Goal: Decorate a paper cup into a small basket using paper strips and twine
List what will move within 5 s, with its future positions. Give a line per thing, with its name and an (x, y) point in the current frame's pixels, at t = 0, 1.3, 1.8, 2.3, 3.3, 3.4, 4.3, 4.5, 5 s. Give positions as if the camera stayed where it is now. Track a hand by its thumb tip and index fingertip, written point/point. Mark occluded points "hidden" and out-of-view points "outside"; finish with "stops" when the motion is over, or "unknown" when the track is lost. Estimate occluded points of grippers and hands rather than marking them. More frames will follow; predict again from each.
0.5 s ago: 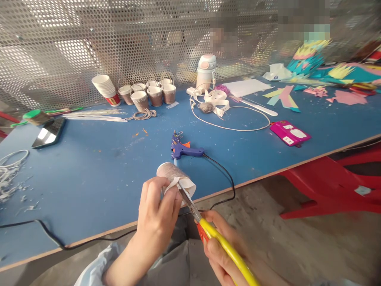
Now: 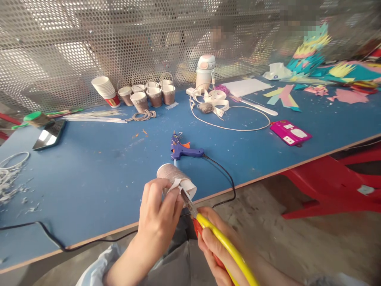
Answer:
twine-wrapped paper cup with a cut rim: (177, 180) (163, 160) (161, 161) (161, 161) (161, 161) (161, 161) (164, 164) (164, 165) (166, 167)
scissors with red and yellow handles: (208, 230) (226, 209) (230, 192) (222, 165) (213, 134) stops
blue hot glue gun: (182, 150) (182, 150) (182, 150) (182, 150) (182, 150) (180, 149) (183, 139) (187, 132) (192, 163)
left hand: (174, 192)/(181, 193) (154, 151)/(153, 153) outside outside (162, 152)/(164, 142) (161, 149)/(165, 140) (160, 157)/(165, 163) (160, 161)/(165, 166) (163, 160)/(170, 163)
right hand: (198, 221)/(191, 218) (221, 203)/(217, 216) (227, 192)/(227, 208) unknown

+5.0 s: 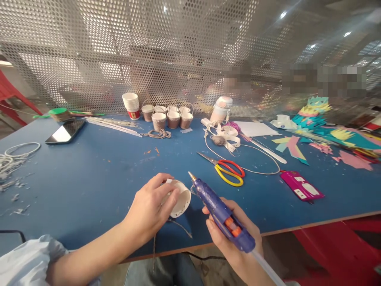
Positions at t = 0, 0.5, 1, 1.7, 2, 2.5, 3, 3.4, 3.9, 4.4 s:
twine-wrapped paper cup with a cut rim: (179, 199) (175, 195) (173, 195) (170, 194) (171, 194) (172, 192) (174, 195) stops
blue hot glue gun: (221, 213) (217, 212) (205, 210) (194, 209) (194, 207) (192, 206) (186, 213) (184, 217) (184, 219) (184, 215)
left hand: (176, 189)/(181, 193) (176, 186)/(170, 177) (177, 186)/(173, 181) (174, 185)/(173, 183) (175, 183)/(174, 182) (175, 183)/(175, 180) (176, 184)/(175, 183) stops
right hand: (209, 217)/(210, 213) (207, 217)/(205, 212) (200, 217)/(198, 215) (202, 220)/(197, 219) (203, 214)/(197, 215) (206, 209)/(198, 212) (214, 225)/(203, 234) (221, 235)/(205, 245) (214, 230)/(204, 244) (213, 223)/(203, 234)

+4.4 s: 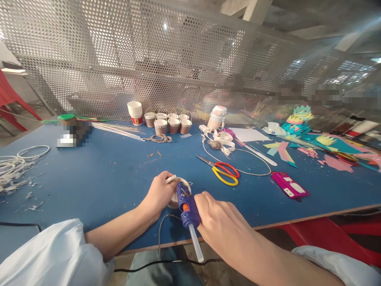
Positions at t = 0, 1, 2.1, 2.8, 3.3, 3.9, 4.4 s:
blue hot glue gun: (187, 207) (185, 209) (187, 210) (221, 202) (222, 190) (209, 168) (217, 196)
left hand: (177, 183)/(178, 183) (176, 184)/(178, 183) (180, 186)/(181, 187) (183, 187)/(181, 184) (173, 177)/(173, 178) (174, 180)/(175, 179) (179, 174)/(176, 177)
right hand: (211, 215)/(203, 223) (213, 221)/(203, 232) (210, 219)/(202, 230) (212, 208)/(215, 214) (213, 194)/(211, 203) (203, 174)/(204, 181) (209, 201)/(213, 209)

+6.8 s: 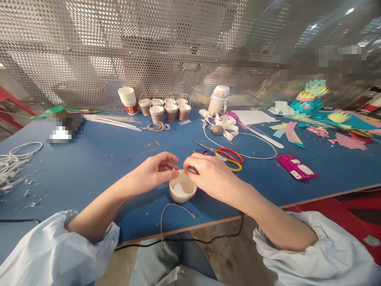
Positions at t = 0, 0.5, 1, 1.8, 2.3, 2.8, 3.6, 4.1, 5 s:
left hand: (180, 173)/(181, 164) (174, 181)/(178, 167) (175, 174)/(178, 166) (178, 174)/(181, 168) (177, 174)/(181, 167) (176, 174)/(180, 165) (169, 178)/(168, 180) (172, 165)/(174, 169) (165, 181)/(168, 177)
right hand: (191, 170)/(189, 175) (187, 167)/(185, 173) (185, 168)/(184, 173) (187, 170)/(185, 172) (191, 173)/(183, 175) (188, 172)/(180, 173) (181, 172)/(177, 175) (181, 168)/(177, 171) unknown

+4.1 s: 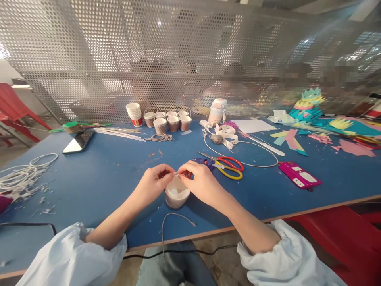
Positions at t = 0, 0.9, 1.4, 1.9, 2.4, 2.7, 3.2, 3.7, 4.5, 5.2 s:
left hand: (174, 173)/(176, 177) (167, 187)/(170, 184) (171, 208)/(180, 196) (167, 207)/(177, 198) (167, 206)/(176, 201) (171, 200)/(176, 192) (173, 201)/(177, 204) (171, 206)/(178, 201) (171, 181)/(166, 177) (162, 180)/(164, 184)

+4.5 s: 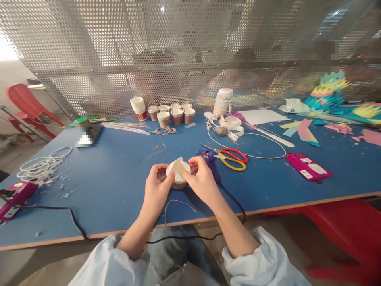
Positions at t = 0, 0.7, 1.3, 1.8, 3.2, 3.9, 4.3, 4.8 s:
twine-wrapped paper cup with a cut rim: (179, 174) (177, 177) (174, 183) (173, 185) (170, 192) (172, 194) (173, 193) (172, 190)
left hand: (173, 171)/(169, 167) (165, 170)/(166, 174) (163, 168)/(164, 174) (165, 173)/(166, 173) (162, 179)/(161, 181) (165, 179)/(165, 182) (157, 177)/(161, 176) (177, 196)/(167, 174)
right hand: (184, 171)/(188, 165) (189, 166)/(189, 171) (184, 169)/(185, 178) (185, 170)/(186, 176) (174, 173)/(176, 179) (173, 174)/(178, 181) (178, 174)/(182, 180) (179, 176)/(181, 182)

